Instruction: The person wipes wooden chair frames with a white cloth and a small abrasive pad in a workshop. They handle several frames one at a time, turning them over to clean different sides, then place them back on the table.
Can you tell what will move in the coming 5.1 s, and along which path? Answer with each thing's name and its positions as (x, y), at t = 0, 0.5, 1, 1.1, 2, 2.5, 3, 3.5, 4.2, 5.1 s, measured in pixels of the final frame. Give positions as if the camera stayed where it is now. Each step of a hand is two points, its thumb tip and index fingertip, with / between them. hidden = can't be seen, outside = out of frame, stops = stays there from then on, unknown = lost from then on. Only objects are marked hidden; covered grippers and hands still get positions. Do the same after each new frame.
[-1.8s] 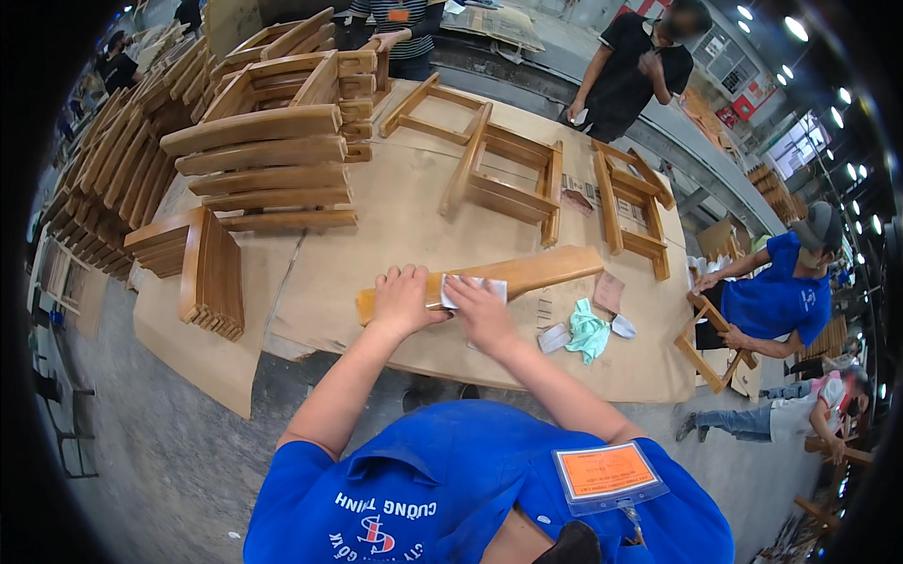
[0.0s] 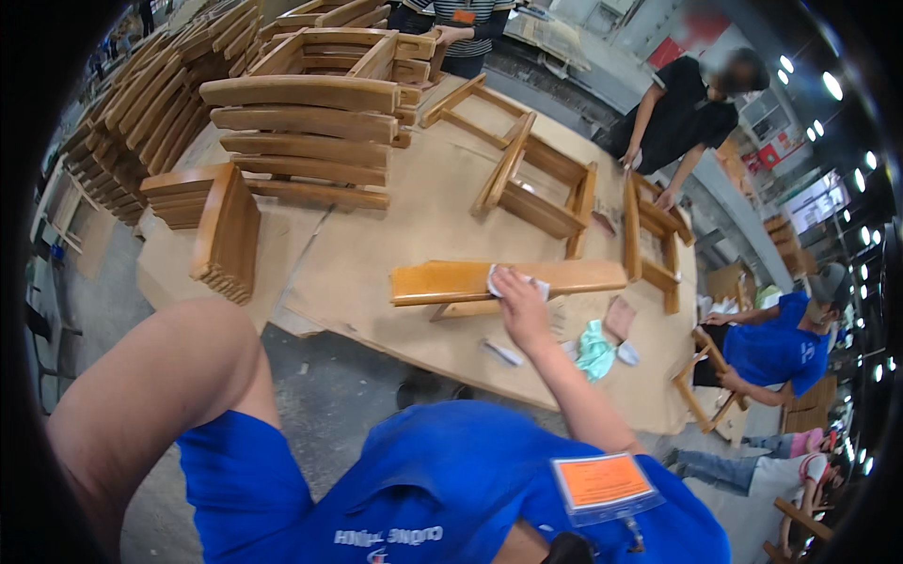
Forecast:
wooden chair side frame with curved armrest: (501, 282) (501, 289) (499, 287) (503, 289) (494, 296) (501, 297) (505, 297) (508, 295) (508, 287) (519, 285)
small white abrasive pad: (518, 283) (517, 288) (520, 286) (537, 286) (427, 310) (450, 302) (486, 292) (495, 289) (533, 275) (532, 294)
right hand: (500, 302)/(491, 279) (503, 303)/(493, 280) (509, 304)/(496, 282) (527, 306)/(516, 283) (431, 340)/(407, 320) (449, 321)/(431, 299) (462, 313)/(448, 289) (465, 307)/(452, 281) (515, 289)/(510, 263) (528, 295)/(531, 274)

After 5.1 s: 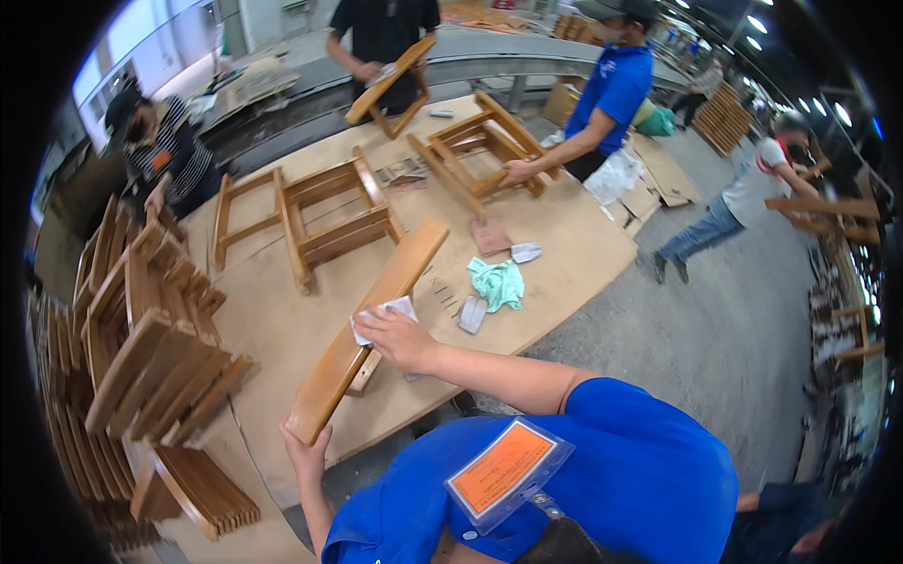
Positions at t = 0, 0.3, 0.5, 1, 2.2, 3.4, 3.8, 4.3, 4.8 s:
wooden chair side frame with curved armrest: (370, 324) (373, 327) (372, 328) (390, 331) (317, 372) (316, 371) (325, 348) (328, 347) (351, 340)
small white abrasive pad: (384, 320) (437, 251) (394, 306) (449, 283) (323, 352) (395, 363) (394, 347) (407, 352) (333, 311)
left hand: (329, 430)/(293, 412) (326, 435)/(294, 414) (324, 441)/(292, 423) (355, 435)/(327, 415) (267, 360)/(251, 346) (187, 365)/(192, 348) (188, 325)/(193, 312) (195, 310)/(199, 296) (266, 296)/(268, 286)
right hand: (382, 324)/(367, 308) (423, 268)/(413, 249) (398, 321)/(384, 301) (444, 269)/(438, 266) (340, 370)/(309, 339) (391, 373)/(368, 351) (402, 358)/(385, 332) (415, 366)/(396, 340) (351, 327)/(330, 298)

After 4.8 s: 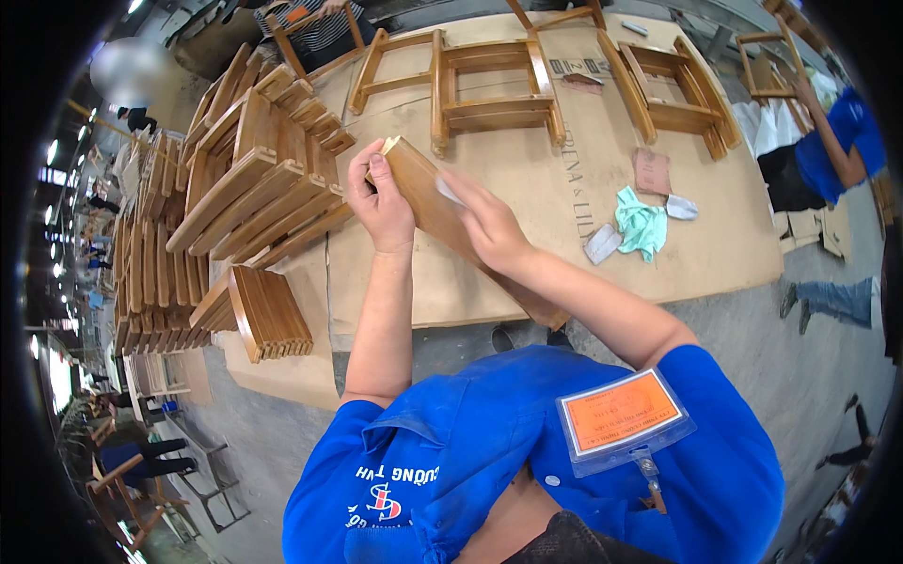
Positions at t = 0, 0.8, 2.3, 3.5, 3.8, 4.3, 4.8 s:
wooden chair side frame with curved armrest: (459, 226) (462, 230) (428, 229) (510, 373) (431, 241) (443, 211) (441, 214)
small white abrasive pad: (450, 189) (455, 177) (559, 287) (468, 292) (493, 290) (500, 257) (487, 258)
left hand: (377, 154)/(384, 144) (393, 162)/(396, 150) (308, 181)/(314, 175) (390, 174)/(395, 182) (386, 194)/(381, 185) (409, 194)/(392, 179) (401, 206)/(385, 190)
right hand: (464, 211)/(450, 174) (466, 191)/(445, 163) (564, 290)/(550, 271) (468, 306)/(449, 276) (499, 300)/(481, 276) (499, 269)/(493, 252) (494, 261)/(490, 255)

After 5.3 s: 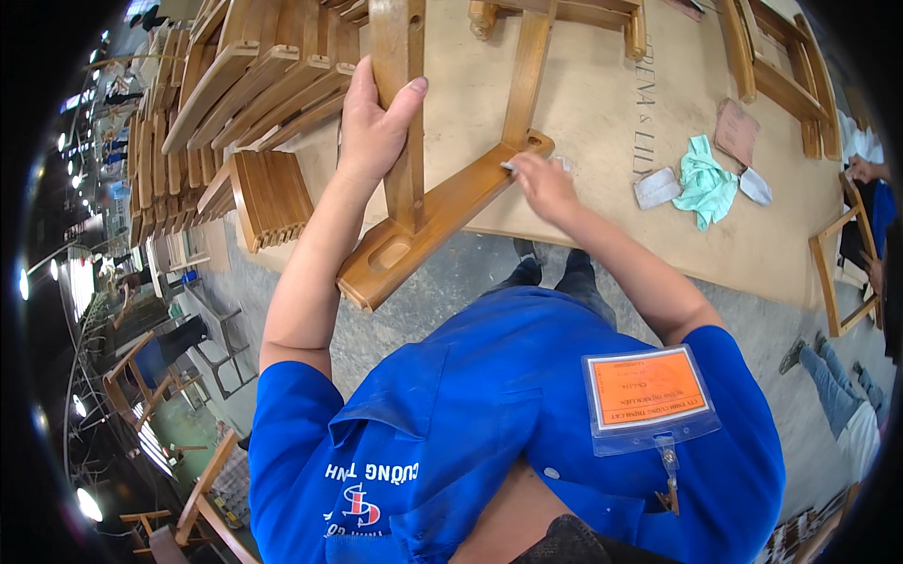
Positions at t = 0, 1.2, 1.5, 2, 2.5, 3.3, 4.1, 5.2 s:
wooden chair side frame with curved armrest: (454, 127) (463, 110) (462, 104) (444, 104) (439, 105) (409, 133) (398, 162) (393, 158)
small white abrasive pad: (511, 165) (484, 205) (455, 249) (457, 230) (481, 190) (537, 142) (524, 156) (528, 149)
left hand: (422, 79)/(402, 57) (481, 21)/(445, 11) (459, 16)/(428, 13) (423, 22)/(403, 24) (391, 42)/(376, 46) (336, 114)/(334, 115) (296, 174)/(311, 161) (376, 107)/(368, 122)
right hand: (511, 179)/(507, 165) (487, 239)/(460, 204) (474, 262)/(440, 222) (457, 252)/(421, 220) (490, 216)/(470, 181) (541, 159)/(530, 137) (542, 174)/(525, 150) (535, 160)/(511, 145)

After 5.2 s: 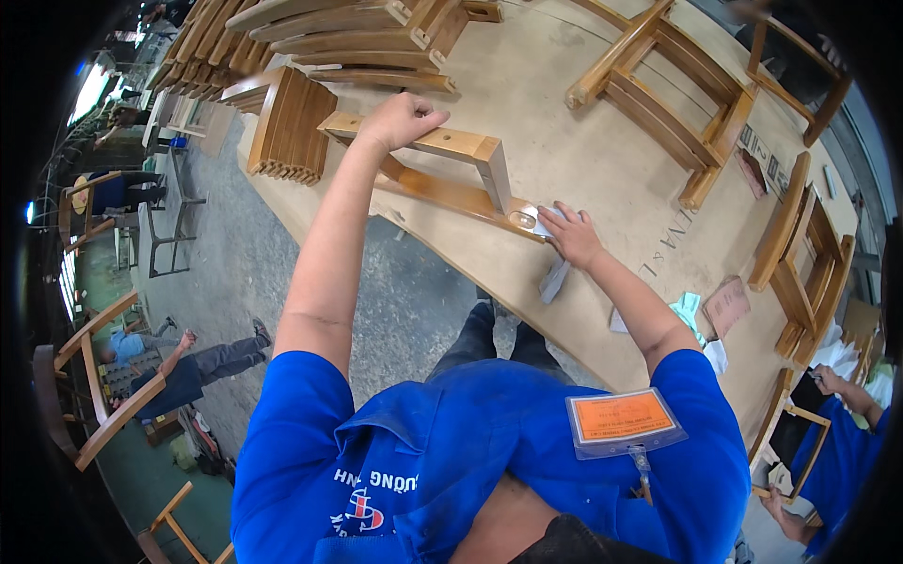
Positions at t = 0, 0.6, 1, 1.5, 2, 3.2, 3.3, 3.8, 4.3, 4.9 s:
wooden chair side frame with curved armrest: (430, 172) (422, 171) (422, 174) (421, 174) (424, 174) (428, 172) (429, 172) (428, 174) (428, 172) (425, 203)
small white abrasive pad: (546, 223) (522, 213) (527, 212) (537, 218) (548, 226) (523, 226) (530, 229) (556, 244) (565, 224) (575, 290)
left hand: (445, 118)/(428, 124) (443, 123)/(431, 123) (442, 126)/(432, 127) (441, 126)/(430, 127) (440, 124)/(431, 126) (437, 117)/(426, 119) (437, 118)/(424, 121) (439, 117)/(424, 123) (440, 117)/(428, 121) (430, 224)/(424, 184)
right hand: (546, 235)/(534, 212) (528, 231)/(517, 209) (534, 232)/(524, 211) (539, 235)/(529, 214) (547, 242)/(537, 219) (523, 247)/(514, 225) (523, 247)/(515, 225) (552, 255)/(544, 231) (572, 246)/(565, 220) (576, 309)/(572, 278)

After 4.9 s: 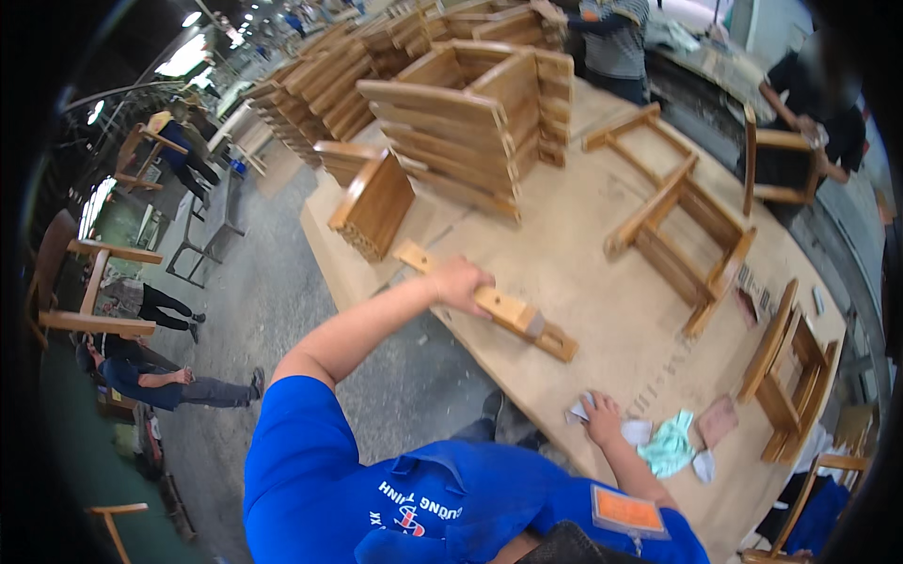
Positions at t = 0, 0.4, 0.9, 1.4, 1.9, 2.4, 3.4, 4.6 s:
wooden chair side frame with curved armrest: (487, 303) (527, 311) (550, 325) (555, 330) (555, 327) (549, 329) (552, 328) (546, 325)
small white abrasive pad: (583, 407) (568, 393) (548, 373) (538, 365) (551, 347) (571, 332) (521, 373) (522, 364)
left hand: (488, 320)/(488, 288) (554, 287)/(532, 276) (571, 294)/(559, 271) (570, 293)/(560, 280) (571, 300)/(561, 287) (572, 301)/(564, 286) (578, 300)/(567, 285) (583, 297)/(572, 284)
right hand: (581, 425)/(582, 397) (633, 383)/(640, 366) (539, 385)/(534, 367) (541, 364)/(541, 345) (548, 351)/(554, 333) (561, 343)/(566, 324) (531, 373)/(518, 360) (525, 379)/(511, 367)

